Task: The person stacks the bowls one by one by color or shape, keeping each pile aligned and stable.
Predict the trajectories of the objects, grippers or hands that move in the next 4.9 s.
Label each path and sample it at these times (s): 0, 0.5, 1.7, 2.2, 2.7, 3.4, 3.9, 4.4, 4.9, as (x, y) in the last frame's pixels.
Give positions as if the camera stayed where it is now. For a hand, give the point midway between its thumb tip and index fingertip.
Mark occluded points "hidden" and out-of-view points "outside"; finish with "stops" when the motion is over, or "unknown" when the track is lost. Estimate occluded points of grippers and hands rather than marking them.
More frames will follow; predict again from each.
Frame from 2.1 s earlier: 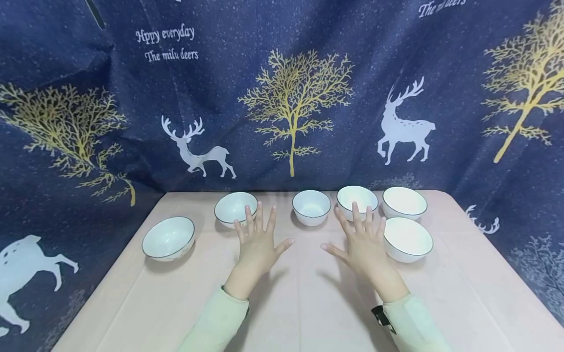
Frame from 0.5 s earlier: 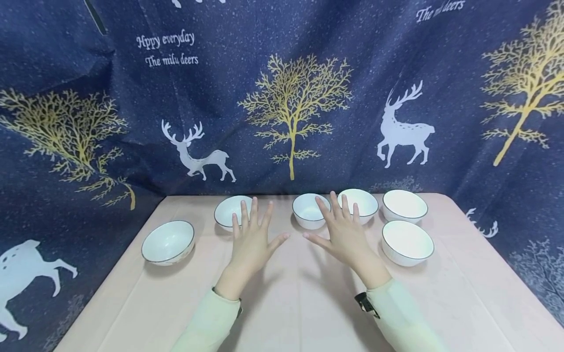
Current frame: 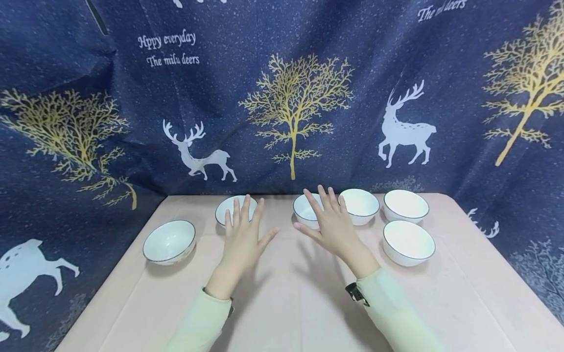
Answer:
wide white bowl with dark rim: (236, 212) (236, 212) (236, 212) (236, 212) (237, 212) (237, 212) (240, 215) (247, 218) (249, 224)
left hand: (268, 214) (251, 209) (214, 199) (212, 203) (213, 209) (212, 212) unknown

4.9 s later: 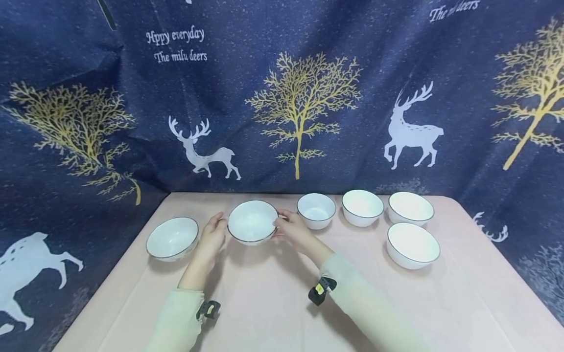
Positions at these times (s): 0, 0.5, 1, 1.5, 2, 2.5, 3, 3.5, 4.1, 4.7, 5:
wide white bowl with dark rim: (253, 223) (266, 232) (273, 247) (279, 263) (278, 271) stops
left hand: (219, 216) (228, 220) (234, 224) (245, 237) (253, 247) (254, 248) (250, 246) (222, 230) (159, 215) (137, 229) (137, 231)
right hand: (273, 217) (287, 226) (296, 241) (302, 259) (301, 267) (301, 268) (300, 259) stops

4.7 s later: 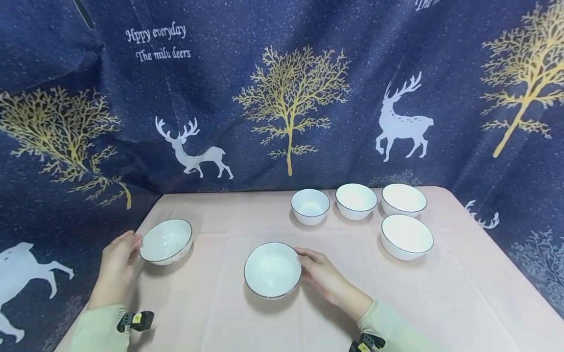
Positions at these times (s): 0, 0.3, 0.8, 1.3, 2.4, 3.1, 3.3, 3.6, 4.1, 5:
wide white bowl with dark rim: (166, 242) (166, 242) (166, 242) (166, 242) (172, 242) (190, 238) (196, 236) (206, 233) (224, 234) (256, 247)
left hand: (128, 233) (128, 235) (140, 247) (142, 252) (146, 253) (169, 247) (176, 244) (186, 240) (200, 238) (232, 246)

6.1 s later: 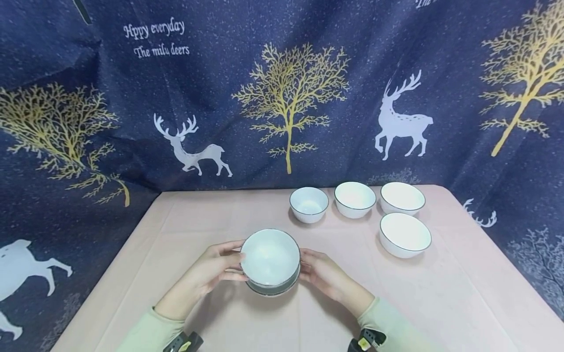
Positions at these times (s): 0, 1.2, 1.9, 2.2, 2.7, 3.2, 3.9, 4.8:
left hand: (245, 250) (245, 256) (245, 256) (245, 256) (244, 253) (242, 248) (243, 238) (251, 202)
right hand: (293, 253) (294, 253) (293, 253) (293, 253) (298, 257) (309, 254) (351, 232) (412, 216)

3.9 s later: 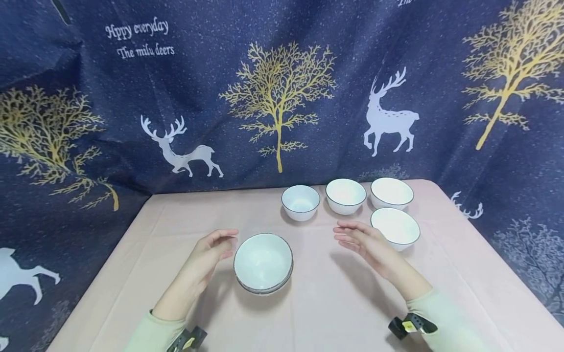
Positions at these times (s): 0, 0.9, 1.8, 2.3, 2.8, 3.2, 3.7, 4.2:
deep white bowl with dark rim: (395, 228) (395, 228) (395, 228) (395, 228) (395, 228) (394, 229) (390, 225) (368, 231)
left hand: (234, 238) (241, 202) (253, 152) (254, 159) (261, 174) (266, 185) (273, 194) (280, 199)
right hand: (341, 228) (399, 211) (426, 207) (416, 218) (413, 229) (414, 230) (410, 227) (389, 228)

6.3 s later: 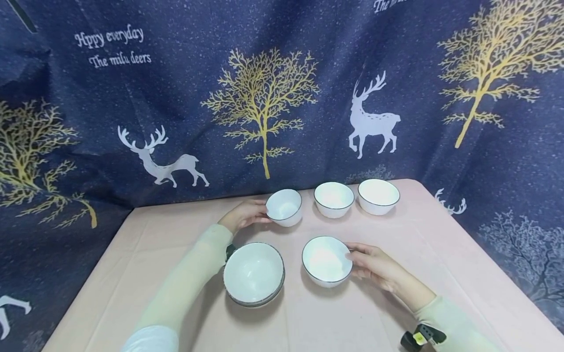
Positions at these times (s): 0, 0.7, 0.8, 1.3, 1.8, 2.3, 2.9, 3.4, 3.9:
deep white bowl with dark rim: (327, 261) (327, 261) (327, 262) (327, 261) (327, 261) (327, 262) (327, 269) (327, 278) (326, 280)
small white bowl with dark rim: (284, 207) (273, 204) (272, 203) (271, 199) (284, 204) (299, 218) (322, 235) (329, 249) (329, 253)
left hand: (268, 209) (257, 205) (255, 204) (253, 200) (264, 204) (279, 217) (299, 234) (304, 245) (306, 248)

